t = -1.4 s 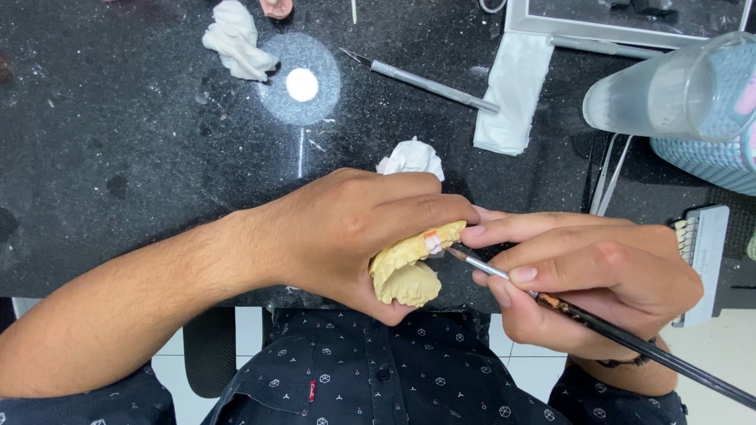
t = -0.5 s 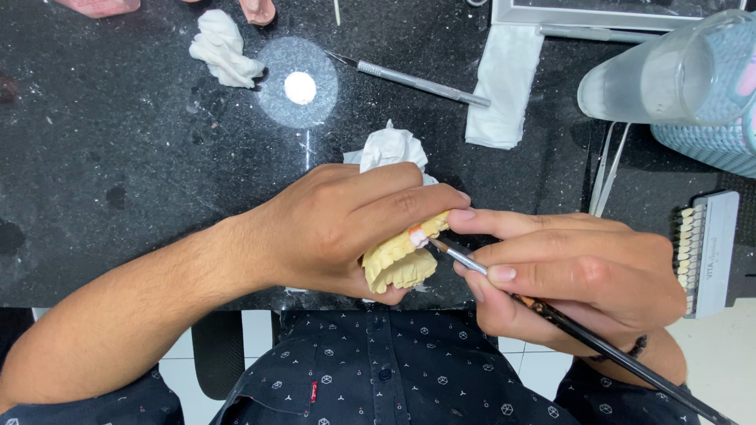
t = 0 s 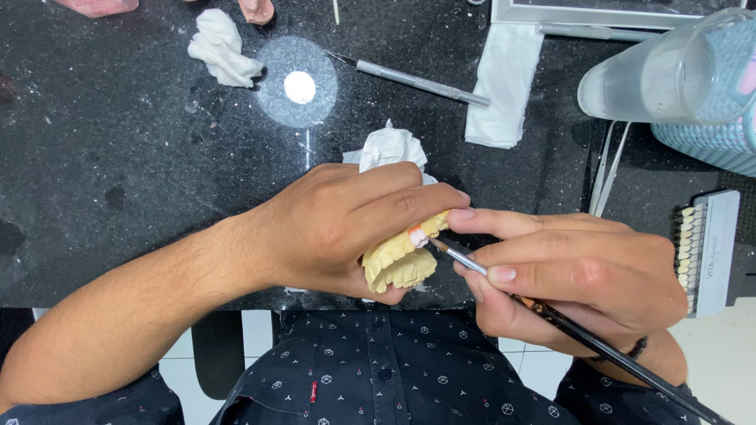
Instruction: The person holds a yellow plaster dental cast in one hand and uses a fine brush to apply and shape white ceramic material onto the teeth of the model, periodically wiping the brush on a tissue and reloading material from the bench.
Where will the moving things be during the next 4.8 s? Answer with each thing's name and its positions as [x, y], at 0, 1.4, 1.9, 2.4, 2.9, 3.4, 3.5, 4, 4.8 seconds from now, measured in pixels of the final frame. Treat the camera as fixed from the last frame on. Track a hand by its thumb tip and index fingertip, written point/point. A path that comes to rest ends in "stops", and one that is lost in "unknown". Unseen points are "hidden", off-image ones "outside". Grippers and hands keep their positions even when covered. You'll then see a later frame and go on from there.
fine black-handled brush: [602, 346] [599, 344] [598, 342] [597, 342] [596, 342] [600, 342] [602, 345] [575, 355] [561, 358]
left hand: [411, 290]/[459, 196] [412, 284]/[458, 197] [413, 283]/[459, 196] [412, 283]/[458, 195] [412, 283]/[458, 195] [410, 283]/[456, 193] [421, 281]/[456, 188] [431, 295]/[448, 188] [433, 298]/[445, 190]
right hand: [471, 277]/[497, 258] [461, 276]/[470, 276] [468, 270]/[480, 270] [469, 265]/[497, 254] [466, 266]/[493, 254] [469, 289]/[459, 250] [474, 311]/[471, 267] [452, 290]/[490, 270] [444, 282]/[478, 263]

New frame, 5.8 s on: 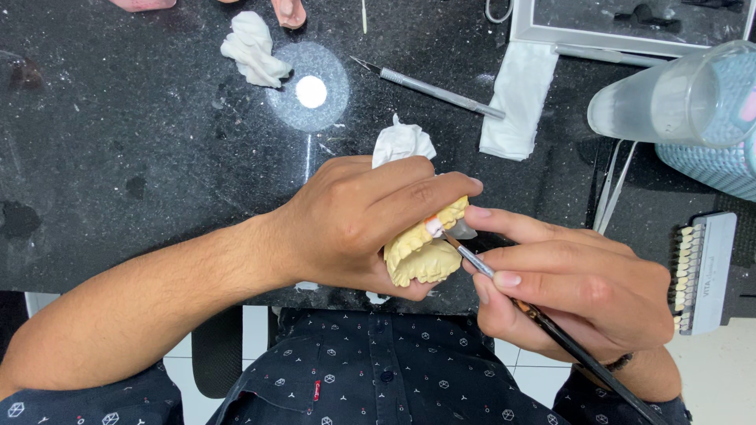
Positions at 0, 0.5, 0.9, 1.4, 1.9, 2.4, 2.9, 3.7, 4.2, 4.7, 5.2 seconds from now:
yellow plaster dental cast: [421, 246] [425, 242] [411, 256] [407, 200] [474, 300] [381, 191] [297, 129] [257, 84] [265, 77] [271, 80] [270, 84]
fine black-handled brush: [579, 353] [588, 346] [609, 341] [576, 290] [672, 342] outside outside [550, 110] [545, 118] [548, 127] [537, 129]
large crumpled white tissue: [402, 143] [404, 141] [405, 147] [357, 110] [475, 263] [461, 138] [327, 22] outside outside outside outside
left hand: [440, 273]/[472, 187] [430, 276]/[478, 184] [434, 312]/[465, 194] [454, 266]/[441, 133] [377, 240]/[501, 199] [207, 90]/[440, 83] [123, 126]/[322, 38] [99, 87]/outside [123, 78]/outside [134, 89]/outside [138, 97]/outside
right hand: [471, 274]/[504, 261] [478, 269]/[510, 259] [513, 265]/[556, 254] [511, 252]/[517, 191] [537, 261]/[551, 211] outside/[707, 165] outside [472, 123]/[472, 124] [464, 131]/[471, 133] [461, 137]/[467, 139] [454, 142]/[458, 141]

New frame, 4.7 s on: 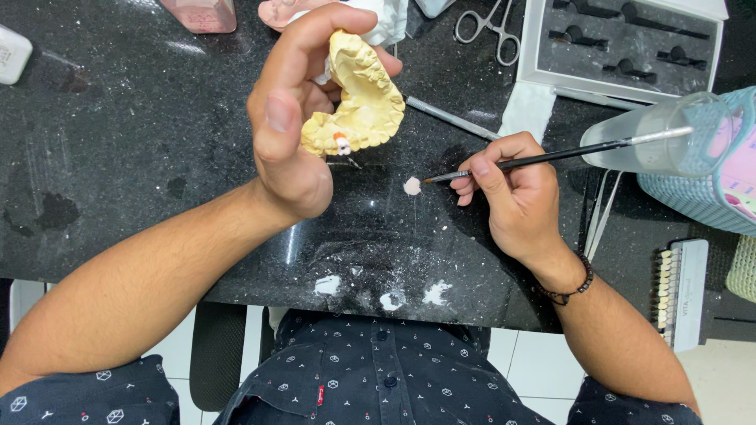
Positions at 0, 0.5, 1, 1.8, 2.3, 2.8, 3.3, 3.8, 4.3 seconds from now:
yellow plaster dental cast: [360, 103] [358, 106] [367, 125] [375, 208] [377, 212] [378, 209] [353, 156] [386, 215] [386, 212]
fine black-handled brush: [555, 155] [546, 156] [579, 196] [512, 281] [509, 284] [505, 288] [564, 208] [505, 295] [482, 320]
large crumpled white tissue: [380, 20] [379, 25] [354, 28] [385, 91] [387, 97] [387, 95] [328, 54] [399, 102] [390, 98]
left hand: [279, 103]/[358, 32] [279, 109]/[357, 38] [287, 161]/[373, 49] [357, 315]/[410, 166] [359, 319]/[415, 173] [360, 313]/[415, 169] [303, 264]/[368, 99] [375, 316]/[427, 172] [381, 314]/[422, 172]
right hand: [481, 160]/[484, 163] [474, 164]/[476, 164] [523, 172]/[540, 171] [426, 244]/[442, 236] [426, 249]/[433, 237] [425, 248]/[433, 240] [464, 184]/[473, 176] [431, 250]/[441, 242] [413, 256]/[437, 252]

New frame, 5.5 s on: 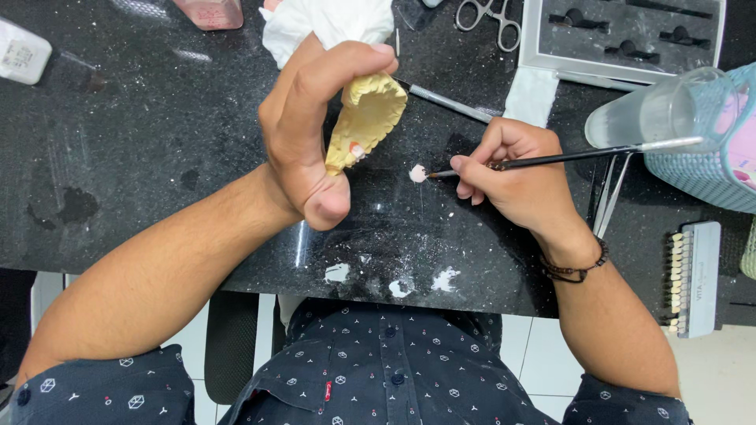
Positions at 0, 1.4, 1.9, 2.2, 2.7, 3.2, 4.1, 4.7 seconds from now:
yellow plaster dental cast: [366, 119] [390, 163] [393, 173] [393, 174] [391, 177] [392, 179] [394, 183] [396, 185]
fine black-handled brush: [560, 157] [519, 260] [512, 257] [513, 264] [510, 270] [523, 268] stops
large crumpled white tissue: [331, 21] [384, 58] [395, 68] [397, 69] [394, 71] [394, 70] [398, 76] [402, 78]
left hand: [340, 208]/[369, 59] [369, 265]/[412, 117] [375, 276]/[420, 132] [378, 277]/[423, 135] [378, 280]/[421, 134] [382, 282]/[422, 137] [380, 285]/[428, 140] [385, 279]/[429, 142]
right hand: [458, 158]/[481, 166] [447, 230]/[461, 214] [431, 220]/[449, 210] [424, 223]/[446, 215] [423, 228]/[443, 220] [435, 222]/[460, 215] [434, 227]/[455, 217] [431, 227]/[455, 218]

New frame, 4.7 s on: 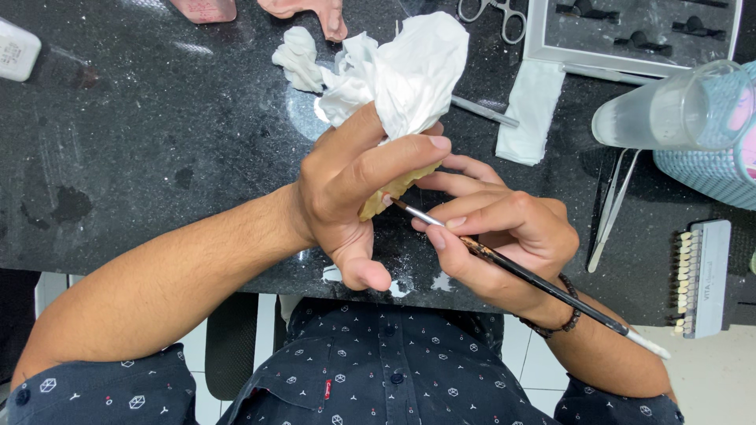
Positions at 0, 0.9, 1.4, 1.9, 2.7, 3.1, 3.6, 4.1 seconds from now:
yellow plaster dental cast: [395, 188] [373, 136] [366, 134] [363, 137] [382, 192] stops
fine black-handled brush: [527, 275] outside [603, 200] [635, 218] [514, 281] [520, 283] [517, 289] [525, 293]
large crumpled white tissue: [400, 76] [343, 35] [331, 31] [330, 32] [399, 78] stops
left hand: [383, 284]/[429, 143] [325, 214]/[374, 69] [321, 206]/[368, 59] [323, 209]/[373, 69] [367, 289]/[427, 147] [372, 289]/[430, 150] [370, 286]/[423, 145] [370, 291]/[426, 151]
right hand: [431, 229]/[456, 220] [694, 120]/[708, 120] [568, 163]/[577, 153] [583, 147]/[589, 157] [423, 230]/[445, 226] [425, 231]/[447, 231] [426, 234]/[454, 232] [433, 232]/[457, 232]

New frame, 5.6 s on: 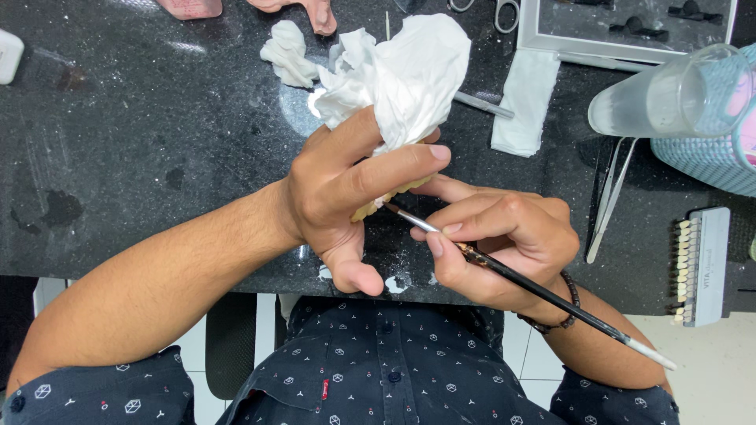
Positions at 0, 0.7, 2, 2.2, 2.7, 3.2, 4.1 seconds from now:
yellow plaster dental cast: [387, 195] [388, 194] [402, 199] [403, 199] [401, 189] [396, 180] [398, 176]
fine black-handled brush: [527, 283] [523, 286] [537, 293] [533, 296] [521, 306] [505, 307] [504, 310]
large crumpled white tissue: [399, 81] [398, 81] [412, 103] [412, 105] [408, 99] [401, 94] [401, 92]
left hand: [376, 292]/[433, 153] [374, 289]/[428, 150] [368, 328]/[451, 209] [368, 331]/[450, 208] [366, 325]/[444, 195] [367, 314]/[436, 178] [366, 307]/[434, 172]
right hand: [434, 228]/[454, 229] [429, 228]/[453, 228] [434, 246]/[456, 238] [430, 246]/[451, 241] [425, 249]/[442, 239] [420, 258]/[434, 246] [417, 264]/[430, 249]

